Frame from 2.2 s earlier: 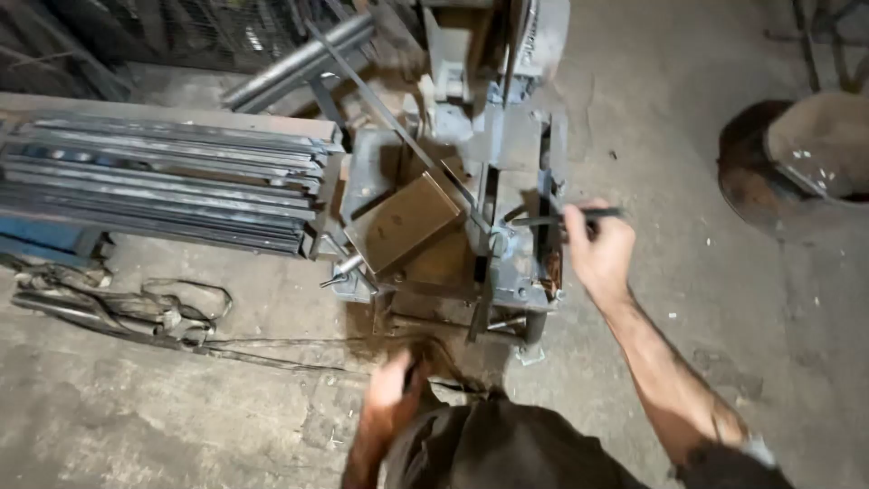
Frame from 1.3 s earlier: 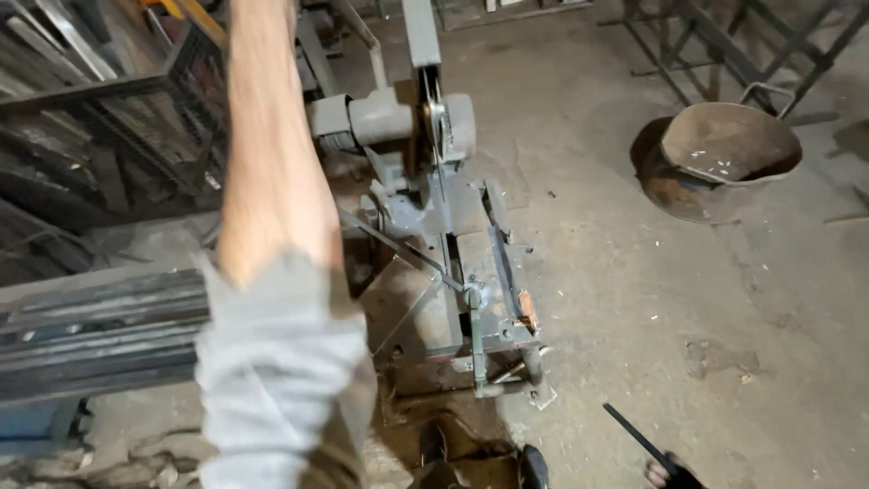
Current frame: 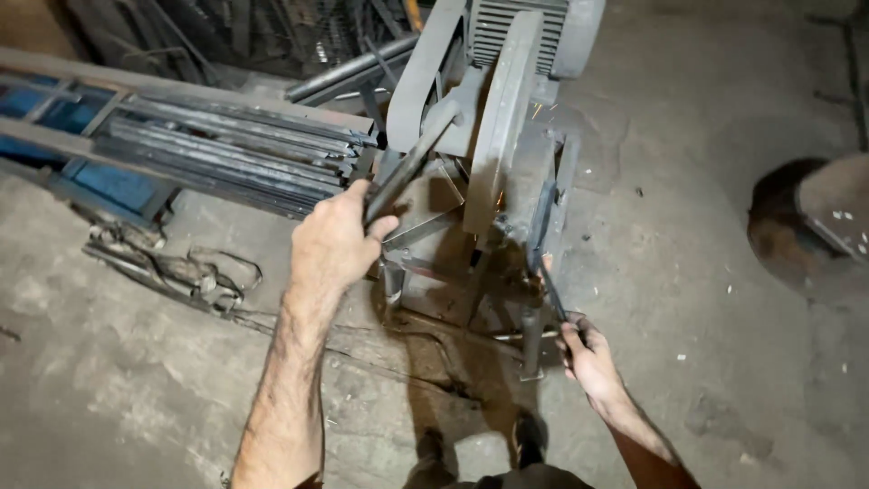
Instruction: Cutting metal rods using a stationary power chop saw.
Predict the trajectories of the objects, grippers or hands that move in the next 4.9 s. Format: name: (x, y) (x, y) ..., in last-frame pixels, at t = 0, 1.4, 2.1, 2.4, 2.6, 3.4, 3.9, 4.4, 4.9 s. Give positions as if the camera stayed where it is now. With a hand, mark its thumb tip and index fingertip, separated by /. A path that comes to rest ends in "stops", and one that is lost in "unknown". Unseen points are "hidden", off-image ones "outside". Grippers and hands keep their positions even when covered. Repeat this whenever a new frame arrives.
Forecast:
short dark metal rod: (557, 302) (518, 284) (503, 270) (494, 267) (496, 264) (510, 254) (509, 257) (510, 251) (513, 251)
left hand: (396, 220)/(368, 193) (408, 234)/(367, 213) (401, 227)/(369, 198) (401, 226)/(372, 201) (402, 227)/(371, 198) (396, 225)/(363, 201) (395, 224)/(363, 211) (391, 223)/(358, 215) (386, 221)/(354, 213)
right hand: (567, 326)/(558, 321) (526, 313)/(521, 313) (506, 297)/(505, 290) (496, 289)/(498, 279) (498, 285)/(502, 273) (520, 279)/(523, 255) (517, 282)/(528, 281) (518, 272)/(531, 272) (523, 269)/(535, 265)

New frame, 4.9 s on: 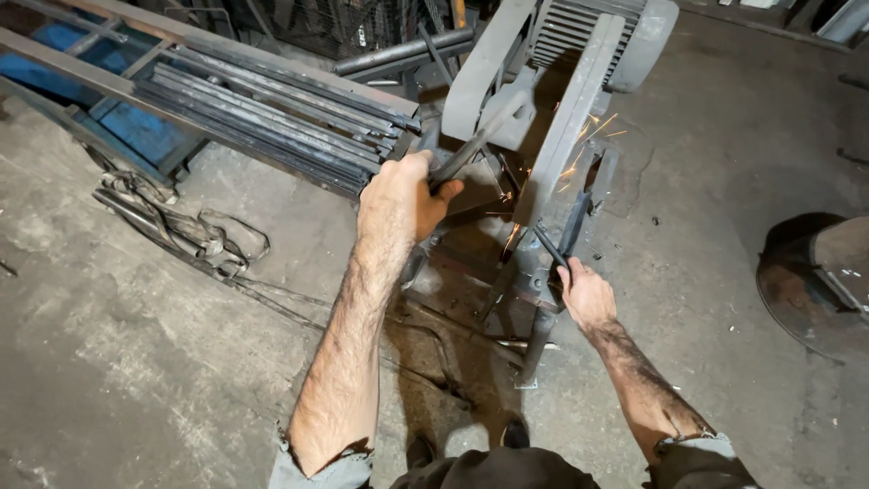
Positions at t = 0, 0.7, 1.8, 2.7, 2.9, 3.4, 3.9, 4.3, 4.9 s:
left hand: (461, 185)/(429, 174) (456, 188)/(423, 181) (456, 191)/(422, 188) (467, 191)/(427, 184) (466, 187)/(427, 184) (464, 190)/(422, 189) stops

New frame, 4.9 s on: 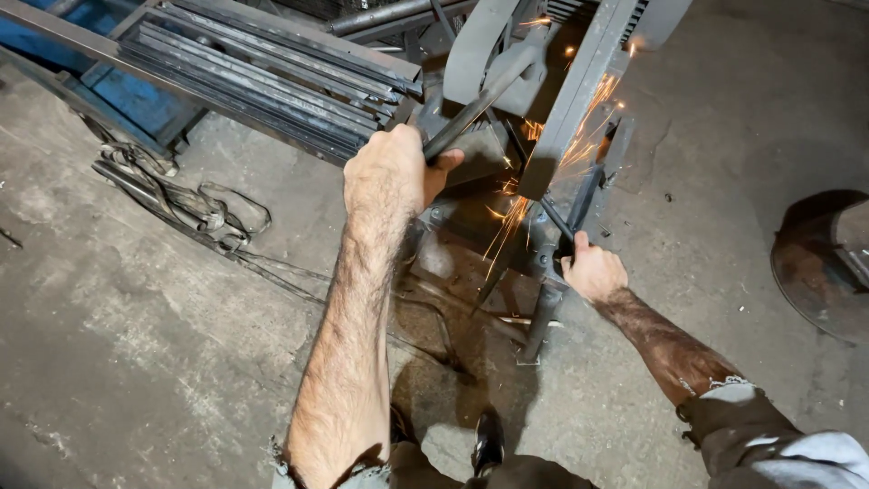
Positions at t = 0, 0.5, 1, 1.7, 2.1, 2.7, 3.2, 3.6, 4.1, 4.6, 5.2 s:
left hand: (465, 157)/(411, 160) (464, 158)/(409, 164) (467, 154)/(411, 165) (462, 159)/(408, 166) (459, 165)/(408, 166) (456, 168)/(409, 169) stops

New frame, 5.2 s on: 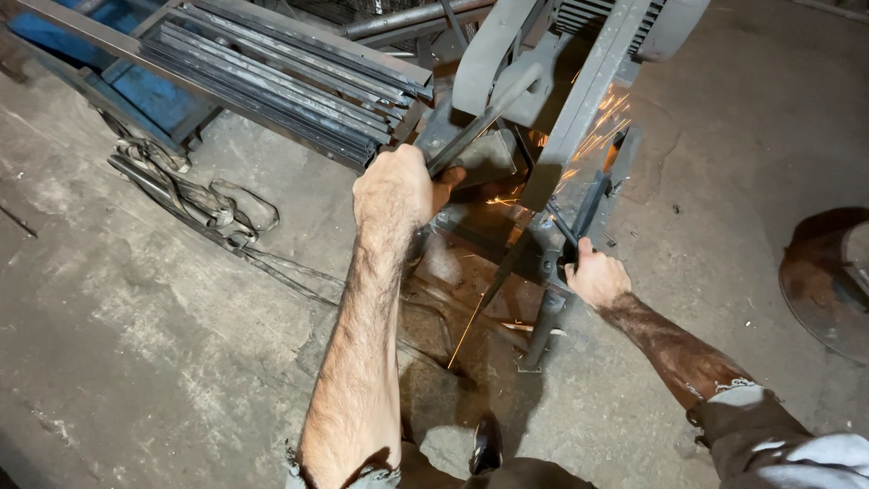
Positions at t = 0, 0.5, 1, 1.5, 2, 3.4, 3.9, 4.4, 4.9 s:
short dark metal rod: (563, 228) (562, 226) (561, 226) (562, 227) (562, 225) (568, 237) (583, 261) (553, 252) (552, 256)
grey chop saw head with handle: (569, 61) (568, 60) (566, 60) (566, 62) (565, 62) (569, 77) (545, 100) (548, 87) (556, 85)
short dark metal rod: (462, 143) (460, 143) (458, 144) (459, 144) (458, 146) (448, 166) (451, 146) (464, 134) (463, 136)
left hand: (463, 178)/(417, 180) (463, 180)/(417, 179) (462, 180)/(416, 182) (462, 182)/(415, 182) (462, 183)/(417, 181) (456, 196)/(426, 197) (454, 179)/(444, 178) (457, 183)/(455, 188) (456, 181)/(448, 179)
right hand: (569, 263)/(586, 252) (567, 265)/(586, 253) (567, 263)/(585, 252) (568, 264)/(586, 251) (568, 263)/(586, 251) (575, 262)/(598, 263) (587, 284)/(598, 305) (556, 273)/(569, 296) (552, 279)/(563, 301)

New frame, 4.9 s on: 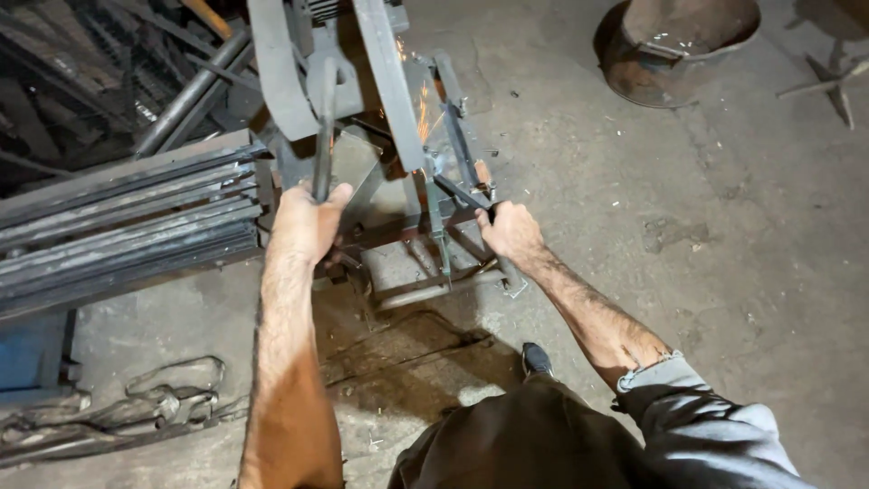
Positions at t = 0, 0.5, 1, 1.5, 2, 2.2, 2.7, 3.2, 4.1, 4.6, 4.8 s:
short dark metal rod: (464, 196) (465, 195) (455, 182) (446, 177) stops
left hand: (347, 189)/(339, 194) (343, 189)/(338, 195) (344, 190)/(339, 198) (345, 195)/(343, 195) (343, 198)/(334, 204) (341, 198)/(330, 206) (340, 203)/(326, 206) (340, 204)/(324, 203) (344, 207)/(325, 207) stops
right hand: (477, 212)/(498, 222) (479, 211)/(498, 223) (473, 200)/(488, 209) (461, 179)/(474, 182) (455, 176)/(472, 184) (453, 174)/(471, 183) (450, 176)/(467, 183) (454, 176)/(470, 184) stops

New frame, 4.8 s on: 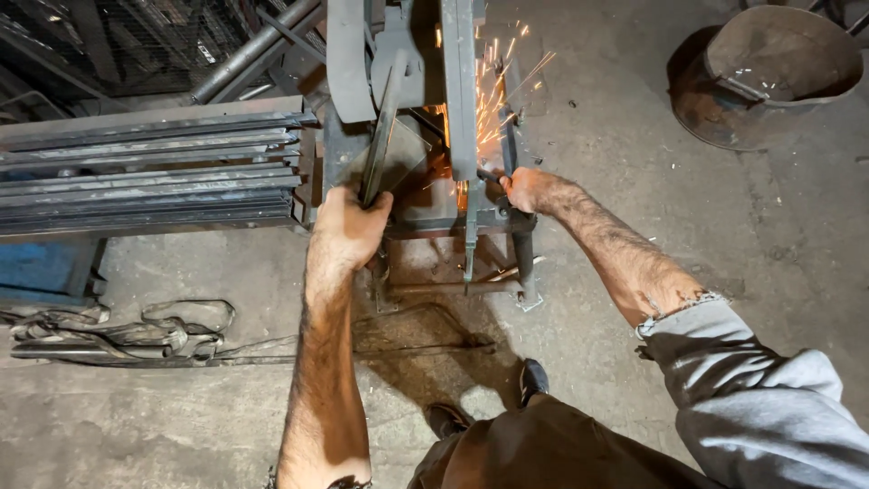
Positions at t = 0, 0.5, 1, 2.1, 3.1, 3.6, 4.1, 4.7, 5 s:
short dark metal rod: (379, 147) (380, 144) (379, 147) (379, 151) (381, 149) (380, 152) (382, 153) (381, 154) (389, 168)
left hand: (389, 197)/(368, 197) (389, 197)/(372, 201) (389, 197)/(371, 198) (393, 204)/(375, 206) (391, 203)/(372, 207) (390, 206)/(373, 208) (393, 206)/(373, 210) (392, 208)/(370, 216) (396, 223)/(373, 227)
right hand: (501, 181)/(520, 194) (500, 180)/(520, 196) (498, 180)/(518, 195) (498, 180)/(522, 201) (500, 180)/(521, 207) stops

